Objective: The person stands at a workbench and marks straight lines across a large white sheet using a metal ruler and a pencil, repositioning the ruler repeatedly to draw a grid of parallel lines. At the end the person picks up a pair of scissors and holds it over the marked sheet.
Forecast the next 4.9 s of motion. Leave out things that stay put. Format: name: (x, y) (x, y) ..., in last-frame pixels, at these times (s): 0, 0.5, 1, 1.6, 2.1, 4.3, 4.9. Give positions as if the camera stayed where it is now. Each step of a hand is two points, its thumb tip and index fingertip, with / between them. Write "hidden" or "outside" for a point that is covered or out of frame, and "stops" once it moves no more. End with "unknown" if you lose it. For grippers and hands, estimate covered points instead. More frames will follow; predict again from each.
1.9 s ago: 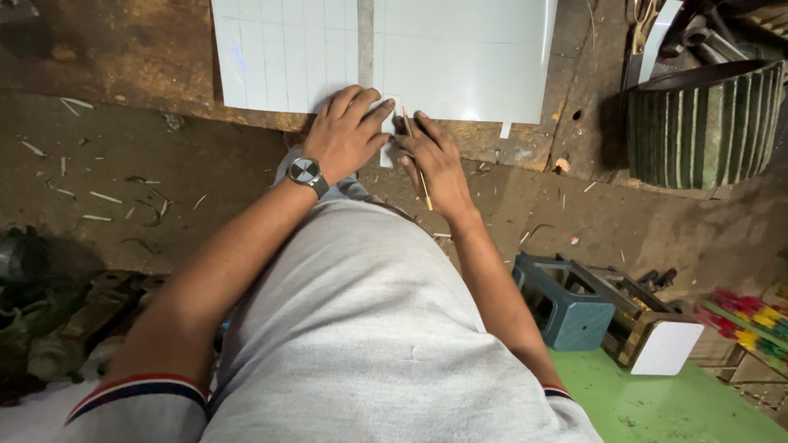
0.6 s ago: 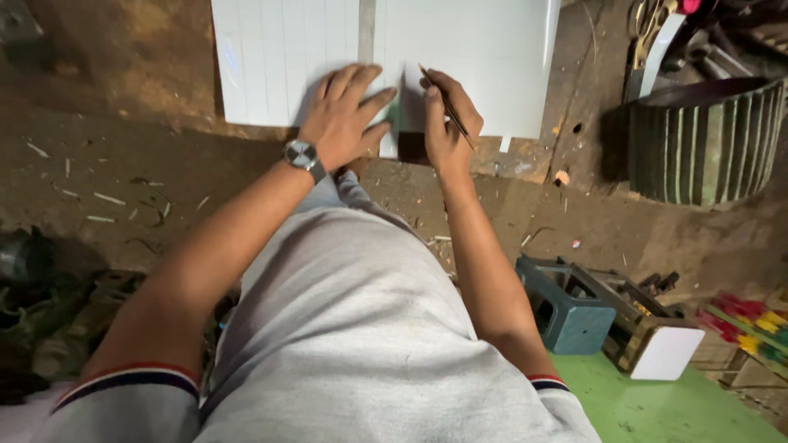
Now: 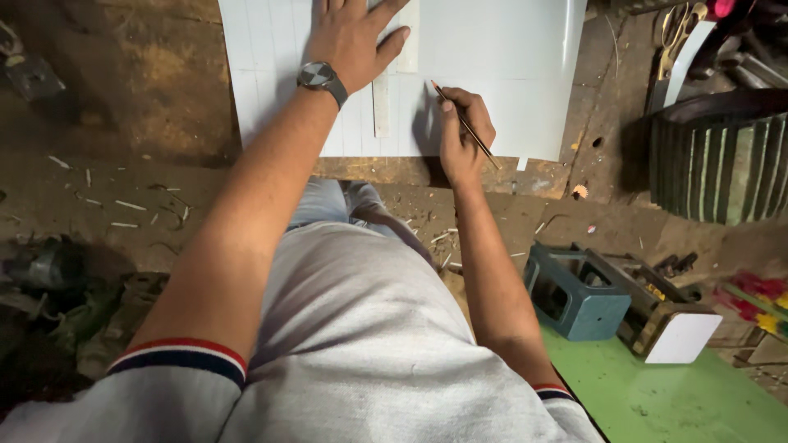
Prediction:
wooden pencil: (467, 124) (466, 128) (455, 45) (466, 112) (447, 149) (448, 150) (441, 180)
long metal ruler: (380, 55) (380, 55) (380, 55) (377, 53) (410, 83) hidden hidden
short white strip: (409, 34) (412, 34) (413, 29) (487, 64) (504, 104) stops
left hand: (402, 30)/outside (402, 34)/outside (402, 38)/outside (382, 35)/outside (407, 84)/outside unknown
right hand: (451, 102)/(449, 94) (451, 106)/(450, 95) (439, 22)/(440, 9) (455, 100)/(463, 70) (403, 161)/(448, 112) (418, 152)/(446, 113) (428, 160)/(432, 150)

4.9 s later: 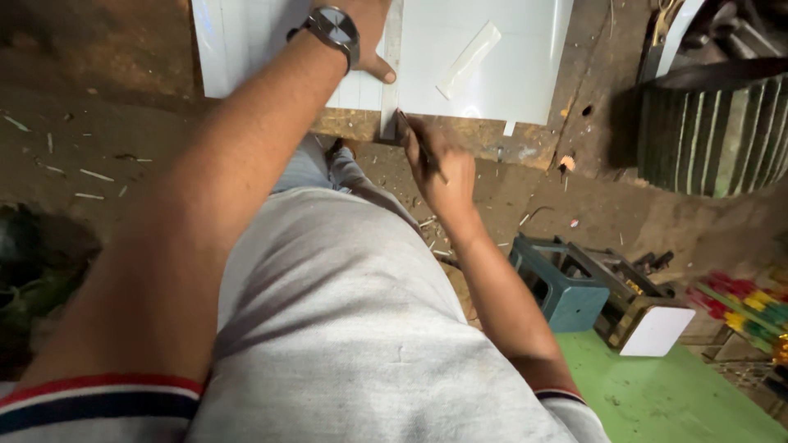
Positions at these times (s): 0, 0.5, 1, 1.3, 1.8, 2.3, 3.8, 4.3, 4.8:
wooden pencil: (424, 148) (446, 129) (467, 110) (418, 145) (428, 73) (437, 82) (449, 91) stops
long metal ruler: hidden (392, 50) (362, 35) (346, 31) (327, 19) stops
short white strip: (468, 59) (468, 59) (449, 67) (403, 90) (396, 61) stops
large white sheet: (379, 49) (379, 49) (360, 33) (348, 29) (348, 29) (338, 12) (357, 29) stops
right hand: (411, 126)/(415, 116) (418, 44)/(417, 35) (461, 97)/(463, 69) (410, 135)/(410, 111) (408, 74)/(417, 46) (419, 80)/(426, 56) (429, 92)/(438, 69) stops

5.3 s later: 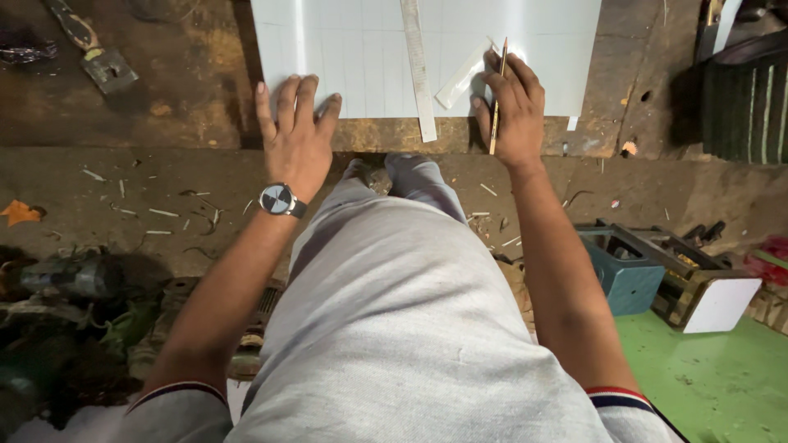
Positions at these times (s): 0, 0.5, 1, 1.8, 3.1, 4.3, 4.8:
wooden pencil: (499, 96) (498, 96) (496, 97) (463, 147) (481, 151) (488, 94) (486, 94)
short white strip: (463, 78) (463, 78) (463, 78) (437, 140) (449, 132) outside outside
left hand: (324, 120)/(334, 101) (360, 120)/(370, 105) (384, 124)/(397, 108) (428, 135)/(436, 109) (432, 135)/(435, 106) outside outside
right hand: (478, 99)/(484, 76) (478, 99)/(486, 77) (477, 101)/(484, 77) (456, 147)/(450, 135) (464, 130)/(468, 123) (471, 73)/(471, 63) (473, 72)/(473, 61)

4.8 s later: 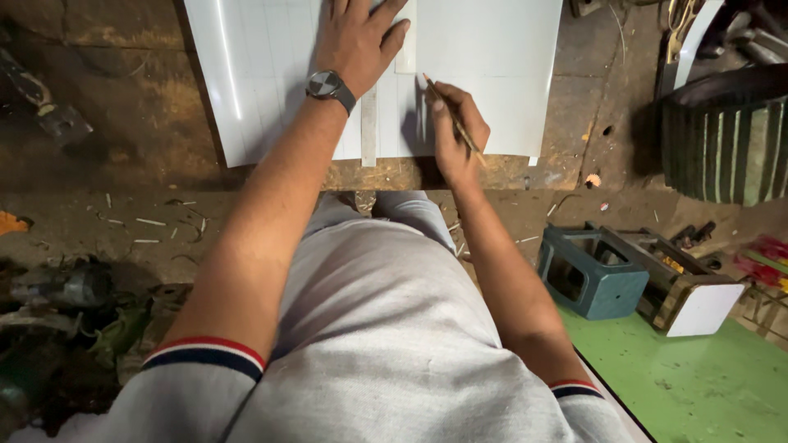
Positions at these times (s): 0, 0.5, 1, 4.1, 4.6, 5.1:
wooden pencil: (454, 119) (450, 50) (461, 97) (447, 98) (455, 112) (461, 128)
long metal ruler: (368, 89) (368, 89) (371, 72) (404, 85) (390, 83) (377, 81)
short white strip: (406, 37) (440, 35) (476, 33) (472, 51) (472, 51) (455, 75)
right hand: (441, 99)/(441, 87) (435, 22)/(437, 13) (446, 90)/(453, 56) (414, 85)/(419, 83) (433, 94)/(422, 87) (458, 114)/(453, 80)

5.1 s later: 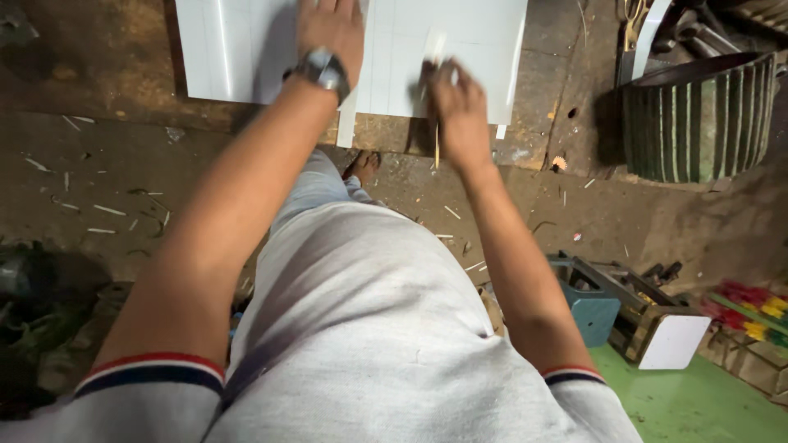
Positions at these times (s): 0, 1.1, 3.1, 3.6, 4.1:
wooden pencil: (437, 118) (443, 177) (455, 104) (448, 37) (423, 84)
short white strip: (432, 59) (394, 132) hidden hidden (437, 13)
left hand: (349, 36)/outside (385, 136)/(396, 107) unknown
right hand: (435, 105)/(431, 69) (425, 155)/(428, 143) (440, 82)/(441, 72) (430, 11)/(431, 5) (422, 59)/(429, 39)

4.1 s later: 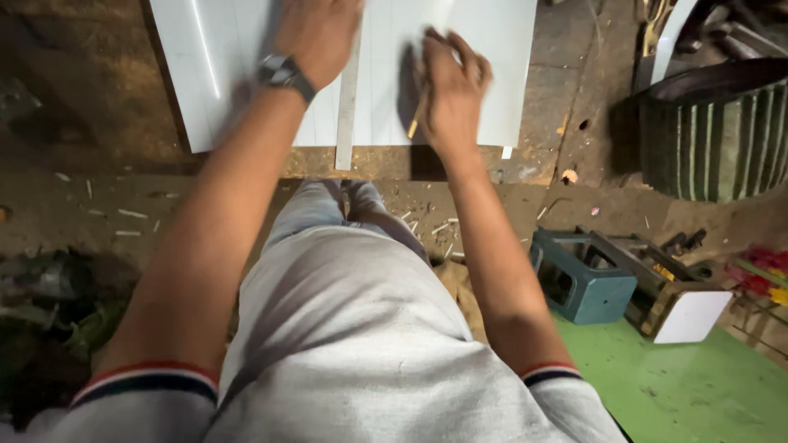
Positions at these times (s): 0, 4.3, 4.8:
wooden pencil: (426, 92) (472, 98) (424, 171)
long metal ruler: (348, 81) (380, 59) (364, 63)
short white strip: (437, 22) (468, 53) (412, 132)
large white sheet: (347, 69) (342, 63) (343, 88)
left hand: (356, 16)/(356, 5) (374, 74)/outside (402, 148)/(410, 116)
right hand: (424, 66)/(431, 44) (472, 91)/(464, 65) (413, 162)/(415, 150)

